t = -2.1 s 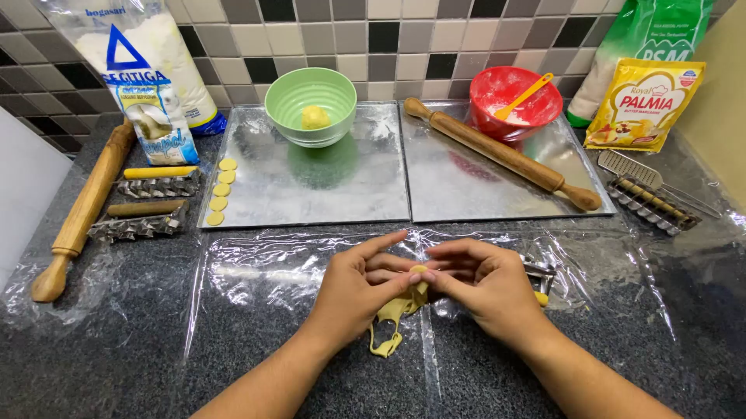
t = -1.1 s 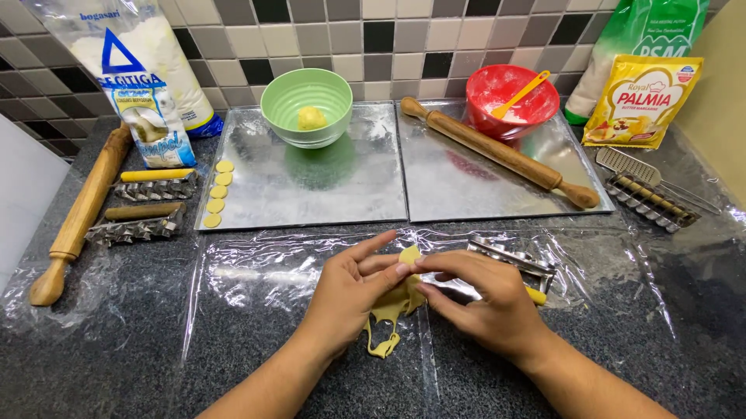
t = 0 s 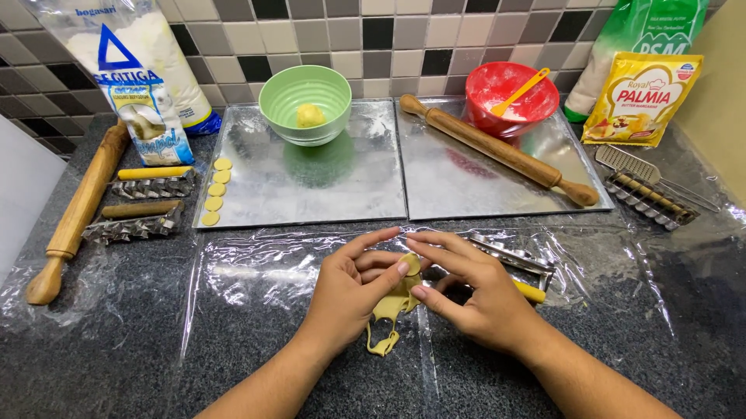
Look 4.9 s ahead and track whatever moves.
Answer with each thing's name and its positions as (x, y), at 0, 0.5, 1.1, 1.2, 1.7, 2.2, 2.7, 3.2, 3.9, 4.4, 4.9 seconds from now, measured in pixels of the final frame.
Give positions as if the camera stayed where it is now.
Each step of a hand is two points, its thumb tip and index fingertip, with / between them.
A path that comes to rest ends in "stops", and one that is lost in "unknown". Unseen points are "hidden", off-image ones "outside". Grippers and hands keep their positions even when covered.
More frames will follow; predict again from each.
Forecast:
small round dough disc: (409, 265) (411, 268) (412, 268) (409, 265) (408, 266) (407, 267) (405, 270) (403, 260) (424, 271) (369, 233) (224, 211)
left hand: (406, 268)/(401, 232) (405, 270)/(402, 232) (408, 272)/(406, 235) (403, 266)/(401, 232) (401, 263)/(400, 231) (400, 264)/(398, 231) (403, 264)/(396, 230) (401, 265)/(394, 231) (401, 271)/(404, 229) (366, 242)/(363, 218) (214, 212)/(215, 200)
right hand: (416, 291)/(404, 245) (414, 301)/(400, 253) (420, 295)/(411, 232) (418, 302)/(403, 248) (420, 298)/(408, 251) (419, 303)/(406, 252) (421, 290)/(415, 234) (446, 252)/(447, 236) (436, 270)/(433, 241) (424, 269)/(427, 240) (426, 268)/(426, 246)

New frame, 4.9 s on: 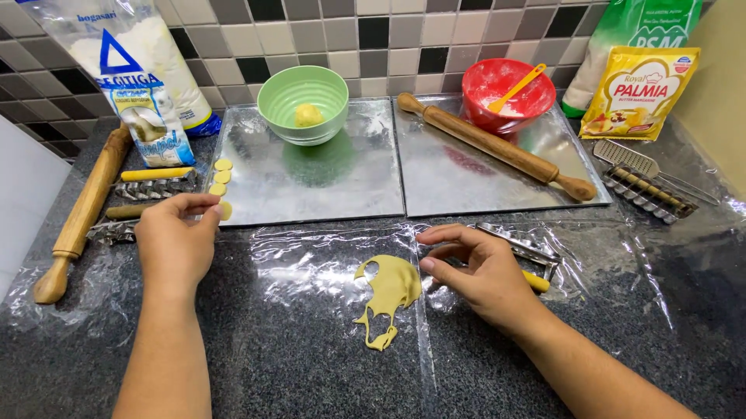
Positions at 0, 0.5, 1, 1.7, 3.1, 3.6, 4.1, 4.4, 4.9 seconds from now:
left hand: (213, 212)/(214, 200) (222, 216)/(219, 205) (216, 208)/(215, 205) (218, 197)/(216, 201) (382, 279)/(395, 255) (386, 265)/(392, 234) (389, 261)/(404, 231) (399, 292)/(404, 232) (390, 287)/(381, 278)
right hand: (421, 264)/(422, 242) (420, 267)/(420, 244) (419, 266)/(420, 245) (418, 265)/(419, 245) (412, 281)/(403, 255) (411, 278)/(403, 256) (407, 276)/(401, 250) (403, 298)/(404, 300) (403, 306)/(397, 297)

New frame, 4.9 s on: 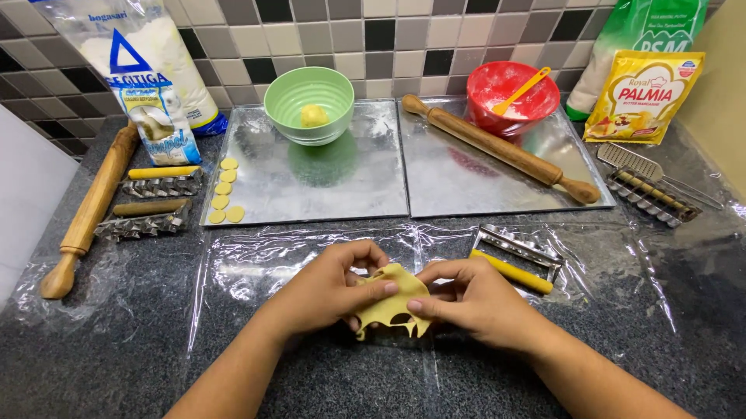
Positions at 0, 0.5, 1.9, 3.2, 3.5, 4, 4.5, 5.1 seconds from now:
yellow dough sheet with cut-out holes: (392, 298) (403, 291) (402, 287) (398, 290) (399, 286) (396, 288) (399, 284) (402, 291)
yellow-handled metal rolling cutter: (516, 260) (516, 260) (452, 283) (447, 282) (453, 284) (449, 281) (480, 259) (489, 247)
left hand: (395, 287)/(386, 278) (403, 271)/(403, 259) (415, 299)/(425, 269) (408, 303)/(421, 272) (402, 295)/(415, 277) (401, 281)/(411, 261) (409, 295)/(413, 268) (400, 278)/(415, 264)
right hand: (409, 306)/(402, 297) (422, 305)/(419, 258) (440, 285)/(432, 275) (426, 290)/(438, 290) (428, 292)/(440, 291) (433, 301)/(421, 283) (457, 265)/(448, 245) (460, 247)/(453, 226)

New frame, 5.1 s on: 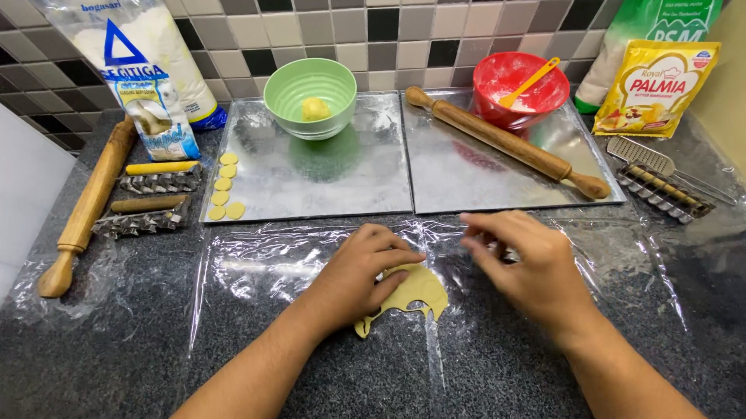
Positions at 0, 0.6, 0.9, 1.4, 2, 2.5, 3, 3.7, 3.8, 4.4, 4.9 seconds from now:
small round dough disc: hidden hidden hidden (431, 291) (431, 290) (430, 284) (430, 278) (442, 257) (444, 256) (444, 265) (445, 257)
yellow-handled metal rolling cutter: (502, 247) (521, 252) stops
left hand: (405, 275)/(421, 262) (410, 275)/(428, 256) (405, 271)/(431, 248) (414, 296)/(433, 237) (425, 304)/(412, 292) (421, 307)/(428, 295) (441, 319)/(427, 269) (417, 285)/(430, 284) (418, 284)/(429, 282) (427, 293)/(428, 294) (443, 333)/(445, 245)
right hand: (467, 244)/(460, 222) (435, 269)/(425, 240) (436, 258)/(419, 237) (439, 301)/(423, 235) (448, 292)/(424, 228) (451, 301)/(423, 280) (431, 283)/(421, 276) (441, 261)/(443, 251) (442, 256)/(443, 240) (442, 270)/(441, 255) (454, 256)/(453, 246)

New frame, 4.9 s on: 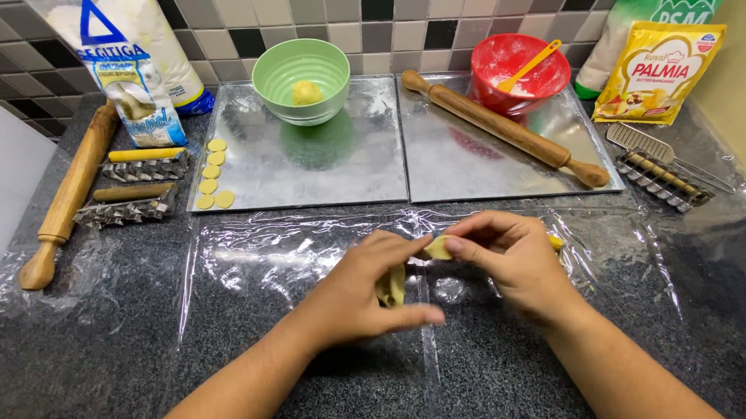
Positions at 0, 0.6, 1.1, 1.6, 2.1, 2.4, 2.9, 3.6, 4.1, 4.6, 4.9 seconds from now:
small round dough disc: (439, 248) (413, 260) (412, 252) (406, 252) (404, 247) (403, 250) (402, 247) (401, 240) (405, 246) (416, 262) (417, 253)
left hand: (437, 325)/(440, 235) (413, 260)/(408, 227) (411, 260)/(401, 224) (406, 257)/(397, 223) (401, 249)/(393, 221) (399, 248)/(396, 217) (398, 244)/(394, 217) (394, 238)/(387, 211) (398, 242)/(393, 213) (414, 276)/(414, 222) (421, 271)/(405, 208)
right hand: (449, 246)/(448, 236) (414, 270)/(417, 248) (415, 264)/(417, 252) (417, 268)/(407, 241) (418, 271)/(406, 229) (411, 291)/(397, 240) (413, 298)/(412, 209) (409, 299)/(422, 199) (403, 317)/(410, 208) (417, 272)/(412, 250) (423, 258)/(416, 254)

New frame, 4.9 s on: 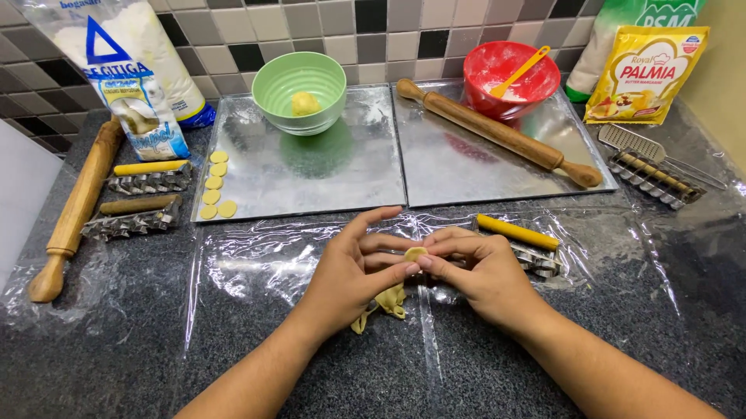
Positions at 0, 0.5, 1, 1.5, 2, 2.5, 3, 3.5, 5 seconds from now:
yellow dough sheet with cut-out holes: (388, 300) (388, 300) (388, 300) (388, 300) (388, 300) (388, 300) (388, 300) (388, 300) (397, 288)
small round dough disc: (415, 255) (288, 188) (232, 188) stops
left hand: (419, 272)/(402, 211) (290, 194)/(259, 155) (227, 189)/(205, 163) (222, 186)/(200, 168) (224, 188)/(202, 170) (223, 189)/(197, 170) (210, 180)/(188, 169) (209, 175)/(194, 164) (398, 267)/(395, 270)
right hand: (421, 259)/(414, 256) (418, 258)/(410, 246) (418, 259)/(410, 252) (417, 259)/(410, 253) (418, 259)/(410, 255) (417, 259)/(408, 255) (417, 263)/(408, 259) (416, 266)/(409, 260) (418, 274)/(415, 267)

